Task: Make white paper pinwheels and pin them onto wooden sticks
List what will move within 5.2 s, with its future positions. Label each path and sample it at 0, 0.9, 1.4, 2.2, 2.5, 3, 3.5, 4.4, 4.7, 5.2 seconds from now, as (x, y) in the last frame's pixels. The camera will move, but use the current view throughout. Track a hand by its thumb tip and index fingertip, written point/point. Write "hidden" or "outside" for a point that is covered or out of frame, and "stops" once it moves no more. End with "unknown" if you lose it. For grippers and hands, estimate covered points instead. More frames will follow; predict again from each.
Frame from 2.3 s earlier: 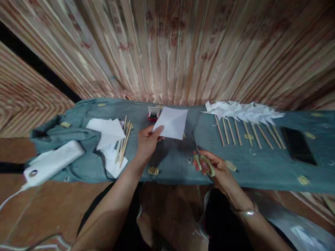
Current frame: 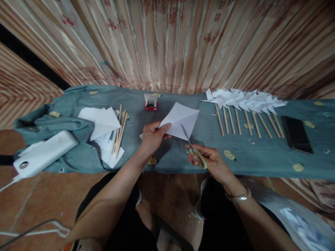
white paper square: (180, 121) (181, 123) (181, 124) (174, 119) (190, 146) (192, 134) (185, 134) (175, 124) stops
green-handled scissors: (192, 149) (193, 149) (193, 149) (211, 143) (217, 136) (214, 134) (206, 138) (188, 159) stops
left hand: (171, 124)/(171, 129) (174, 125)/(172, 132) (173, 126)/(172, 132) (169, 123)/(167, 127) (183, 144)/(179, 146) (194, 143)/(193, 137) (188, 138)/(184, 136) (176, 127)/(172, 126) stops
right hand: (191, 156)/(185, 147) (190, 156)/(186, 148) (190, 156)/(186, 148) (209, 149)/(202, 143) (207, 147)/(209, 132) (200, 141)/(206, 132) (194, 143)/(197, 137) (185, 165)/(180, 161) stops

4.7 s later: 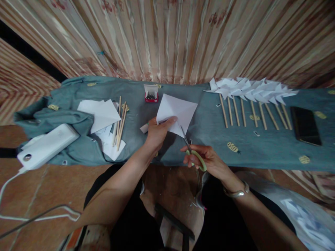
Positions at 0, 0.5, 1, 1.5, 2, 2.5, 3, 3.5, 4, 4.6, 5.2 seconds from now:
white paper square: (176, 114) (177, 115) (176, 114) (176, 114) (179, 117) (180, 119) (181, 119) (181, 119) (175, 114) (191, 134) (191, 121)
green-handled scissors: (190, 151) (190, 151) (189, 150) (191, 149) (191, 148) (192, 148) (192, 148) (192, 147) (213, 138) (218, 128) (218, 126)
left hand: (177, 118)/(173, 117) (177, 119)/(174, 117) (177, 118)/(172, 118) (177, 121)/(172, 119) (180, 125)/(176, 121) (182, 127)/(178, 123) (182, 127)/(179, 124) (182, 127)/(179, 123) (175, 120)/(170, 118) (190, 135)/(187, 132) (191, 126)/(186, 129)
right hand: (186, 157)/(182, 154) (185, 158)/(181, 154) (186, 158)/(183, 153) (187, 158)/(184, 151) (188, 157)/(183, 151) (188, 156)/(183, 151) (188, 155)/(183, 150) (187, 155)/(183, 151) (209, 144)/(202, 141) (205, 136)/(207, 130) (202, 130)/(207, 125)

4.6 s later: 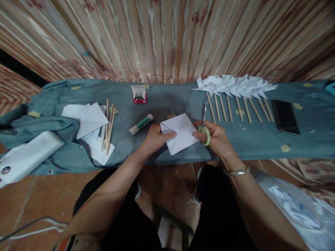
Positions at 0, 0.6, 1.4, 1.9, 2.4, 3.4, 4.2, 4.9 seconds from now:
white paper square: (180, 133) (178, 120) (167, 111) (170, 114) (169, 113) (170, 115) (172, 117) (173, 117)
green-handled scissors: (204, 125) (203, 124) (190, 145) (190, 144) stops
left hand: (178, 134)/(176, 131) (177, 125)/(174, 128) (163, 116)/(161, 118) (167, 118)/(164, 121) (166, 118)/(164, 120) (167, 119)/(165, 122) (168, 121)/(167, 124) (171, 123)/(168, 124)
right hand: (192, 134)/(194, 128) (189, 128)/(194, 123) (186, 151)/(180, 151) (186, 150)/(180, 151) (186, 152)/(180, 150) stops

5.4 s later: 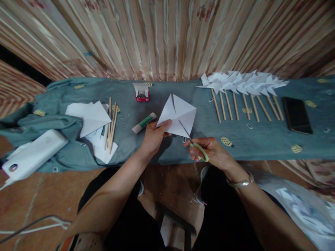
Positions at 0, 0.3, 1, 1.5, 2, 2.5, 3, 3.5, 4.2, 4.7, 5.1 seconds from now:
white paper square: (177, 116) (177, 116) (171, 110) (165, 108) (171, 113) (187, 138) (187, 114) (173, 115) (159, 106) (151, 109) (148, 108)
green-handled scissors: (193, 142) (192, 143) (195, 145) (202, 142) (211, 132) (211, 127) (211, 117) (195, 120) (180, 115) (173, 119) (172, 135)
left hand: (174, 121)/(172, 123) (174, 121)/(171, 123) (167, 115)/(165, 117) (163, 113)/(161, 115) (167, 117)/(165, 119) (182, 138)/(177, 142) (179, 125)/(183, 122) (179, 129)/(176, 127) (163, 115)/(162, 112) (157, 119)/(154, 117) (152, 116)/(151, 117)
right hand: (187, 152)/(184, 147) (187, 150)/(184, 147) (190, 157)/(187, 150) (200, 151)/(194, 149) (208, 135)/(201, 135) (200, 137)/(199, 129) (196, 122)/(200, 117) (180, 124)/(186, 120) (163, 118)/(171, 114) (156, 123)/(165, 119) (163, 138)/(163, 136)

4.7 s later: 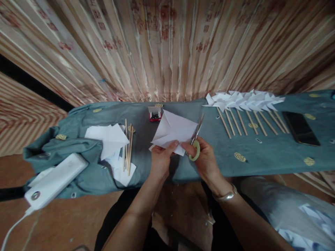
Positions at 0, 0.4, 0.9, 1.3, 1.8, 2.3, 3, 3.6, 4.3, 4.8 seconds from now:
white paper square: (173, 132) (170, 130) (169, 130) (173, 131) (174, 132) (175, 131) (174, 131) (177, 133) (179, 135) (181, 136)
green-handled scissors: (195, 141) (196, 156) (187, 171) (189, 170) (190, 170) (190, 169) (190, 169) (192, 169) (194, 168) (195, 168)
left hand: (180, 141)/(175, 138) (175, 138)/(171, 138) (173, 138)/(170, 139) (177, 140)/(174, 141) (178, 140)/(175, 141) (179, 140)/(175, 141) (179, 140)/(175, 141) (181, 143)/(177, 144) (183, 144)/(178, 144) (185, 145)/(181, 145)
right hand: (181, 145)/(186, 140) (189, 159)/(185, 155) (182, 181)/(178, 176) (185, 178)/(179, 174) (185, 178)/(180, 174) (185, 178)/(180, 174) (184, 180)/(181, 173) (186, 180)/(183, 174) (188, 178)/(186, 173) (189, 177)/(186, 172)

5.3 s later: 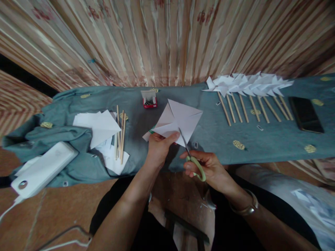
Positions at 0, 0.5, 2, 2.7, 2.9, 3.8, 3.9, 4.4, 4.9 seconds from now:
white paper square: (177, 123) (178, 123) (179, 124) (178, 123) (173, 121) (190, 133) (190, 133) stops
green-handled scissors: (190, 155) (191, 155) (192, 155) (192, 157) (198, 155) (221, 134) (221, 134) (219, 134) (218, 132)
green and white glue stick: (149, 134) (149, 134) (149, 134) (149, 134) (149, 134) (149, 134) (149, 134) (155, 133) (164, 133)
left hand: (181, 133)/(177, 132) (182, 134)/(178, 131) (183, 135)/(179, 133) (182, 133)/(178, 131) (178, 131)/(174, 131) (195, 144)/(190, 140) (191, 146)/(186, 141) (154, 138)/(148, 126) (160, 139)/(159, 134)
right hand: (183, 165)/(181, 160) (184, 164)/(182, 160) (185, 163)/(184, 160) (184, 166)/(183, 161) (192, 166)/(192, 156) (224, 142)/(228, 137) (223, 141)/(227, 138) (220, 137)/(223, 132) (202, 141)/(200, 136)

